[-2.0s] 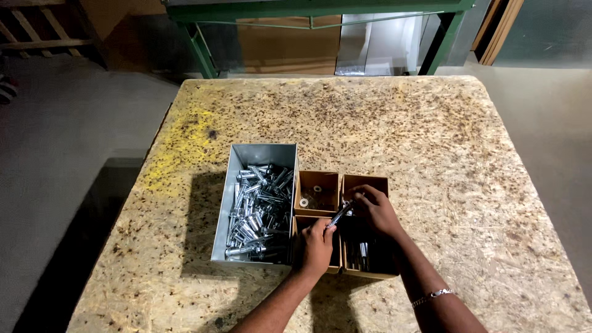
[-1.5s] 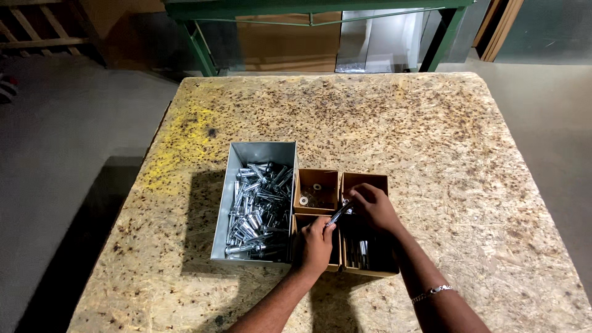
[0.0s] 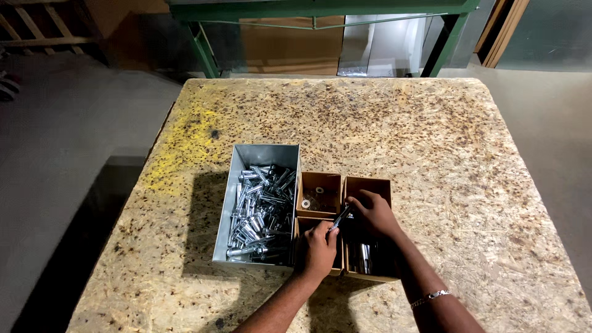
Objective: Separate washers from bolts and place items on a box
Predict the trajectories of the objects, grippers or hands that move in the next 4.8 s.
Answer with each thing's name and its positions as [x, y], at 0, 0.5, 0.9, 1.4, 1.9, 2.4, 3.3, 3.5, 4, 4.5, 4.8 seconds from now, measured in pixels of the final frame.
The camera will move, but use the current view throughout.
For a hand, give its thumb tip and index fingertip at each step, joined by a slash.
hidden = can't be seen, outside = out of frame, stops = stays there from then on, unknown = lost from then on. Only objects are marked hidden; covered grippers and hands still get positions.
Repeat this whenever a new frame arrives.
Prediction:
steel anchor bolt: [339, 218] [340, 218] [339, 218] [327, 219] [311, 218] [309, 219] [312, 239] [312, 241] hidden hidden hidden
metal anchor sleeve: hidden hidden hidden hidden hidden [309, 219] [378, 217] [369, 233] hidden hidden hidden
left hand: [335, 230]/[333, 228] [335, 230]/[334, 229] [336, 230]/[334, 229] [323, 233]/[324, 233] [312, 235]/[309, 244] [312, 234]/[313, 238] [311, 254]/[310, 253] [307, 253]/[307, 255] [320, 255]/[310, 258] [255, 221]/[249, 218] [250, 228]/[247, 217]
right hand: [348, 198]/[359, 191] [354, 202]/[349, 196] [356, 197]/[349, 195] [331, 202]/[332, 204] [315, 195]/[310, 197] [327, 199]/[311, 189] [388, 202]/[388, 200] [374, 222]/[373, 216] [361, 239]/[366, 233] [359, 245]/[362, 244] [361, 243]/[361, 240]

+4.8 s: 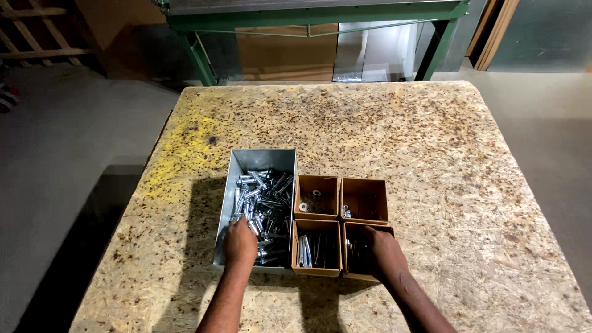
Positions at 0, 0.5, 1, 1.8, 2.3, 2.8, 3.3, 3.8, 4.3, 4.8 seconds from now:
steel anchor bolt: hidden [254, 228] [260, 218] [338, 221] stops
left hand: [249, 232]/[247, 221] [260, 233]/[257, 224] [266, 220]/[263, 221] [334, 228]/[334, 226] [334, 232]/[332, 225] [333, 233]/[331, 226] stops
right hand: [359, 244]/[360, 241] [358, 247]/[355, 229] [352, 232]/[354, 234] [348, 205]/[349, 210] [349, 205]/[345, 205] [351, 200]/[352, 211] [349, 210]/[346, 205] [349, 202]/[352, 212] [350, 202]/[345, 201] [348, 207]/[346, 209]

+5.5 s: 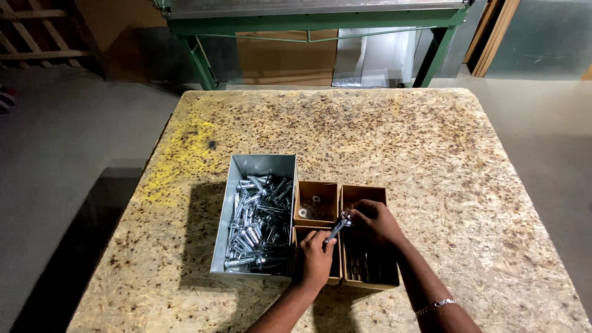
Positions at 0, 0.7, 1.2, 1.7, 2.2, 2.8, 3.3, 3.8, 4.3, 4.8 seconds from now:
steel anchor bolt: [338, 228] [325, 227] [309, 228] [312, 232] [308, 245] hidden hidden hidden hidden hidden
steel anchor bolt: hidden hidden hidden hidden hidden hidden hidden hidden [254, 232] [256, 215]
metal anchor sleeve: hidden hidden [309, 228] [312, 231] [369, 220] hidden hidden hidden hidden hidden
small metal washer: hidden [332, 212] [317, 198] hidden hidden hidden hidden hidden hidden hidden
left hand: [333, 241]/[331, 236] [325, 237]/[324, 234] [310, 240]/[310, 245] [312, 242]/[314, 242] [305, 258]/[303, 261] [319, 265]/[308, 266] [287, 235]/[288, 237] [252, 236]/[250, 226] [246, 236]/[250, 228] [258, 219]/[256, 210]
right hand: [349, 210]/[349, 215] [331, 209]/[329, 209] [312, 201]/[316, 200] [316, 214]/[316, 207] [375, 207]/[379, 201] [359, 249]/[356, 238] [375, 251]/[369, 256] [374, 259]/[372, 270] [362, 246]/[366, 244] [344, 240]/[353, 242]

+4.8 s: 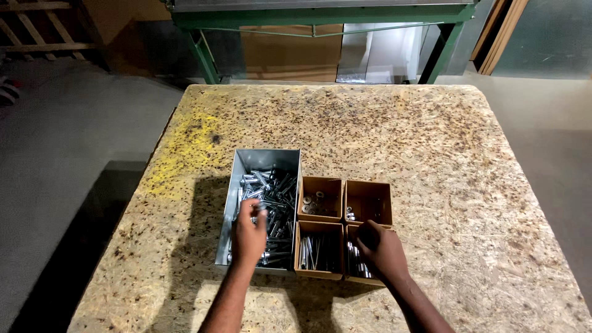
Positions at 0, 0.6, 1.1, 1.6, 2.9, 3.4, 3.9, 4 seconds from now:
steel anchor bolt: [258, 210] [335, 228] [344, 223] stops
left hand: [261, 213]/[259, 205] [333, 233]/[336, 213] [336, 232]/[335, 225] stops
right hand: [346, 236]/[355, 238] [345, 221]/[340, 223] [360, 210]/[358, 213] [354, 208]/[350, 206] [355, 209]/[350, 206] [352, 204]/[355, 213] [355, 201]/[351, 208] [354, 202]/[359, 201]

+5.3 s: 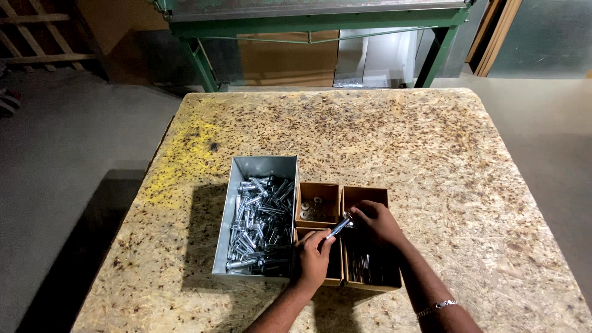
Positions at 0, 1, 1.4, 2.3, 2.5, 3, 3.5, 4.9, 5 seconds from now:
steel anchor bolt: [339, 228] [339, 228] [337, 228] [306, 223] [316, 225] [329, 239] [306, 251] hidden hidden
metal anchor sleeve: hidden hidden hidden [305, 226] [315, 228] [331, 237] [374, 229] hidden hidden
left hand: [331, 238]/[331, 230] [333, 239]/[331, 230] [331, 237]/[330, 230] [302, 240]/[300, 236] [311, 240]/[309, 234] [323, 249]/[322, 238] [308, 261]/[305, 258] [310, 261]/[316, 257] [311, 237]/[310, 250]
right hand: [351, 208]/[350, 216] [356, 213]/[352, 210] [350, 215]/[345, 211] [337, 212]/[325, 203] [335, 212]/[333, 208] [342, 228]/[344, 226] [386, 214]/[386, 216] [376, 255]/[359, 249] [369, 249]/[358, 246]

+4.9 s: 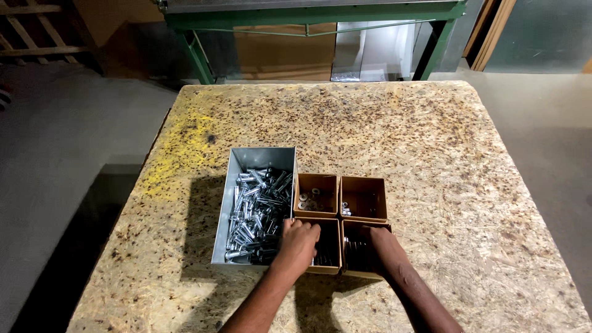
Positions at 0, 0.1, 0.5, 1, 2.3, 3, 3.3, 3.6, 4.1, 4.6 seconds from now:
steel anchor bolt: hidden hidden [255, 219] [262, 209] [339, 215] stops
left hand: [307, 250]/[314, 247] [308, 227]/[308, 239] [257, 224]/[254, 216] [266, 213]/[264, 203] [334, 224]/[338, 228] stops
right hand: [373, 244]/[356, 239] [366, 238]/[356, 235] [360, 239]/[357, 228] [360, 241]/[359, 233] [352, 202]/[344, 195] [353, 196]/[351, 202] [351, 200]/[347, 198] [350, 202]/[348, 204] [352, 194]/[352, 205] [351, 196]/[354, 206]

